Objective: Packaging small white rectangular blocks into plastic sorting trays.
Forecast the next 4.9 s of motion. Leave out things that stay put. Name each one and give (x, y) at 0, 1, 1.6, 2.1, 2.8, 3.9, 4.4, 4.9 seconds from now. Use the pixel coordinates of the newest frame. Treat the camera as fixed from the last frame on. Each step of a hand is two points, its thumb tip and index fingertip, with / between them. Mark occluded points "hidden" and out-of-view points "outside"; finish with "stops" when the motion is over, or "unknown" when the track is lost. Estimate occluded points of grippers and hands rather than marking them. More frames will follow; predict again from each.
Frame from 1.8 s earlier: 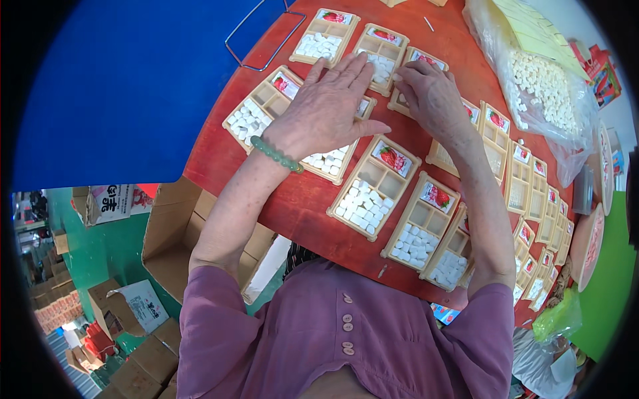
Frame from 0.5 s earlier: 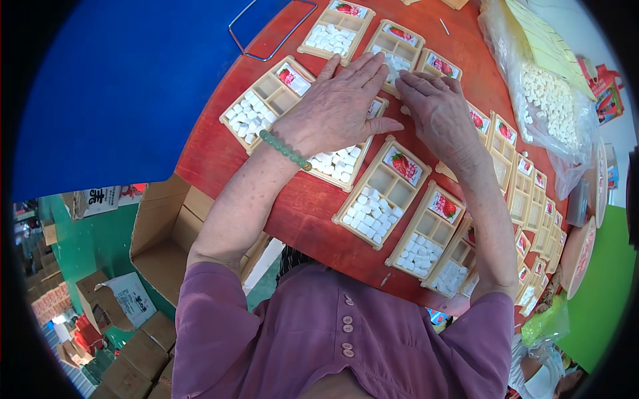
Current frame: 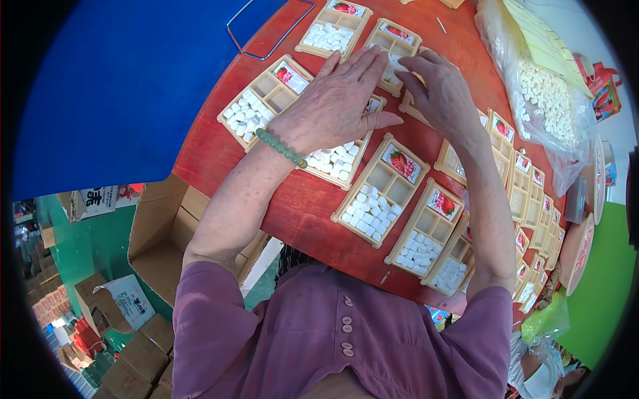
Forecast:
right hand: (403, 76)/(403, 63) (403, 62)/(409, 60) (432, 77)/(433, 70) (391, 62)/(393, 55) (421, 65)/(420, 58) (416, 100)/(396, 82) (421, 84)/(412, 70) (417, 80)/(409, 67)

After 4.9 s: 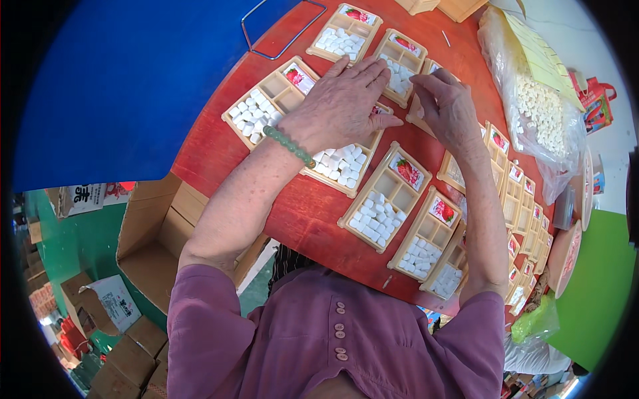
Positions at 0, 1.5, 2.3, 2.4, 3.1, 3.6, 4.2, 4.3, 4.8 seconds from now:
small white blocks: hidden (422, 88) (402, 57) (401, 59) (401, 64) (403, 62) (398, 62) (398, 63) (405, 60)
left hand: (396, 124)/(384, 70) (387, 112)/(369, 52) (387, 113)/(378, 69) stops
right hand: (421, 90)/(414, 78) (403, 88)/(403, 87) (387, 60)/(385, 60) (387, 63)/(384, 61) (385, 69)/(387, 70) (387, 67)/(388, 66) (384, 68)/(389, 62) (383, 69)/(388, 65) (390, 63)/(388, 57)

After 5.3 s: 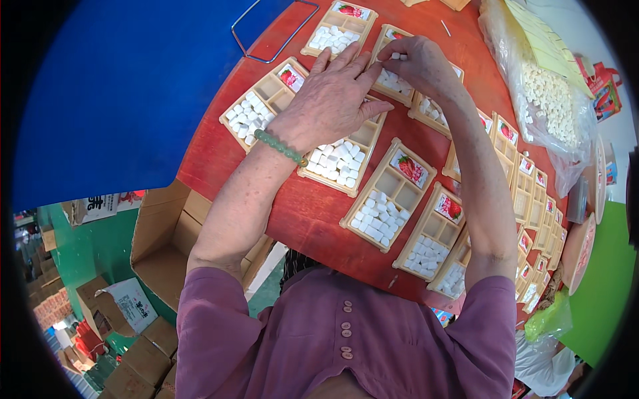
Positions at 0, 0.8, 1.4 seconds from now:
left hand: (387, 107)/(375, 63) (377, 89)/(356, 41) (356, 86)/(347, 41)
right hand: (386, 64)/(383, 57) (516, 160)/(508, 155) (514, 260)/(510, 252)

